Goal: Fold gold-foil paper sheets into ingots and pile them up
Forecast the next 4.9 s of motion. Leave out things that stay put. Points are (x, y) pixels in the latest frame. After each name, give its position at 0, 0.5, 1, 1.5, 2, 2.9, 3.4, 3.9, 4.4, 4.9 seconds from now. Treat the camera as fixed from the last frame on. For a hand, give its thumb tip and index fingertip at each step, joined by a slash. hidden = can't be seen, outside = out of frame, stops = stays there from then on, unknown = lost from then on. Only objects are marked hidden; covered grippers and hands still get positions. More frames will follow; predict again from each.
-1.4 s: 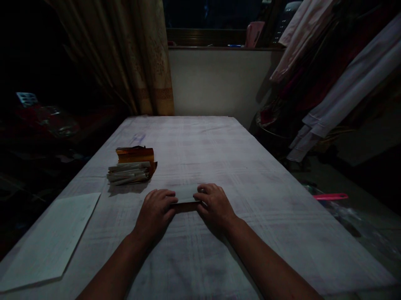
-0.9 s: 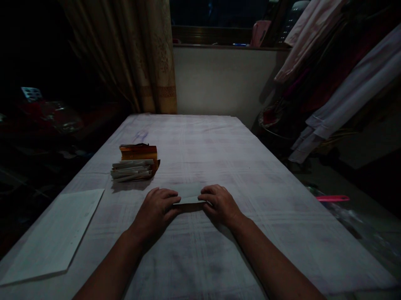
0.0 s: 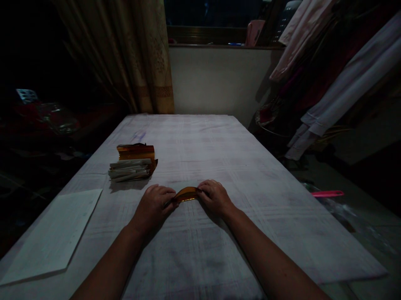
gold-foil paper sheet: (187, 194) (187, 184) (186, 198) (188, 196) (192, 190) (190, 182) (191, 193) (194, 194) (193, 197) (192, 194)
left hand: (177, 201)/(180, 199) (173, 190)/(174, 193) (174, 193)/(171, 200) (187, 210)/(188, 205) (186, 206)/(186, 197) (185, 184)/(183, 186) (179, 191)/(179, 182) (190, 206)/(195, 201) (192, 210)/(193, 200) (185, 206)/(190, 200)
right hand: (198, 192)/(196, 194) (197, 188)/(195, 189) (198, 189)/(198, 192) (199, 188)/(197, 190) (199, 183)/(201, 188) (203, 182)/(201, 172) (205, 188)/(207, 172) (205, 187)/(206, 174) (200, 207)/(197, 200) (199, 200)/(197, 199)

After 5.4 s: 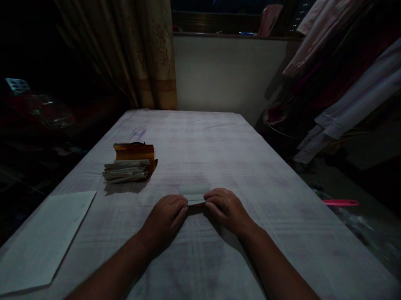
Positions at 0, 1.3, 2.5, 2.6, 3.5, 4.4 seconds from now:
left hand: (187, 208)/(191, 209) (201, 226)/(204, 206) (200, 226)/(201, 203) (199, 226)/(201, 203) (200, 225)/(203, 204) (183, 215)/(189, 201)
right hand: (206, 203)/(203, 206) (204, 196)/(206, 199) (208, 193)/(208, 195) (208, 192)/(208, 195) (214, 203)/(208, 191) (197, 223)/(197, 198)

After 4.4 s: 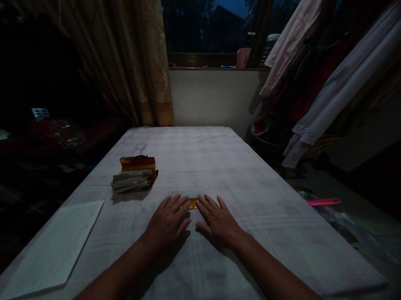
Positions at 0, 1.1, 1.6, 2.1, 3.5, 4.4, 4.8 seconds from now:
gold-foil paper sheet: (192, 203) (197, 213) (198, 211) (195, 209) (193, 210) (197, 212) (198, 208)
left hand: (183, 217)/(188, 205) (190, 224)/(193, 223) (192, 222)/(191, 225) (187, 218)/(188, 223) (187, 216)/(186, 220) (193, 219)/(193, 222) (190, 214)/(191, 217)
right hand: (195, 224)/(195, 202) (205, 219)/(203, 201) (196, 221)/(196, 223) (198, 216)/(199, 220) (201, 216)/(198, 218) (204, 212)/(198, 210) (207, 216)/(198, 210)

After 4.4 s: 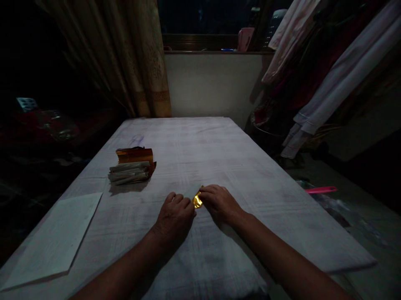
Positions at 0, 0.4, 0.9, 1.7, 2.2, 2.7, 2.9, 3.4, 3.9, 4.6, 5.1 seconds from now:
gold-foil paper sheet: (196, 202) (197, 198) (195, 198) (190, 205) stops
left hand: (192, 208)/(192, 212) (189, 204)/(190, 207) (184, 205)/(188, 205) (186, 222)/(193, 210) (187, 222)/(194, 208) (188, 223)/(196, 208) (190, 223)/(196, 207) (192, 222)/(196, 208) (192, 222)/(195, 208) (191, 220)/(195, 208) (180, 207)/(186, 203)
right hand: (203, 201)/(197, 199) (205, 205)/(197, 200) (201, 201)/(199, 200) (200, 207)/(200, 209) (198, 202)/(198, 205) (195, 201)/(198, 204) (196, 201)/(198, 204) (197, 202)/(198, 203) (202, 200)/(200, 201) (203, 203)/(199, 203) (197, 212)/(194, 209)

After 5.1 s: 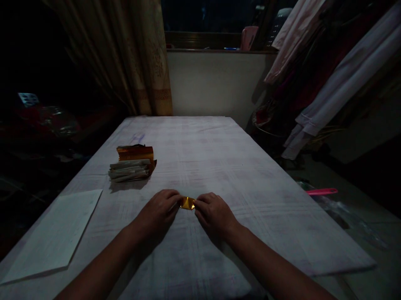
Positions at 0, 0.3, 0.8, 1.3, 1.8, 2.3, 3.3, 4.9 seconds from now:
left hand: (179, 205)/(186, 202) (177, 201)/(180, 200) (177, 199)/(177, 203) (180, 197)/(179, 198) (183, 205)/(186, 206) (185, 218)/(188, 202) (179, 209)/(179, 201) unknown
right hand: (197, 211)/(193, 208) (194, 210)/(193, 206) (193, 206)/(194, 204) (199, 198)/(198, 195) (193, 206)/(189, 194) (198, 219)/(199, 197) (194, 219)/(191, 198) (179, 212)/(175, 214)

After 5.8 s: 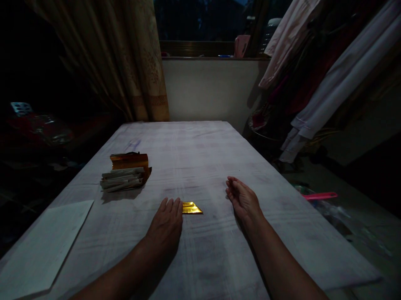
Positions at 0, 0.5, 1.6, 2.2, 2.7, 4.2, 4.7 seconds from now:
right hand: (231, 182)/(233, 179) (260, 170)/(237, 180) (189, 214)/(181, 205) (201, 197)/(197, 197) (224, 184)/(224, 181) (257, 180)/(253, 175) (255, 180)/(257, 184)

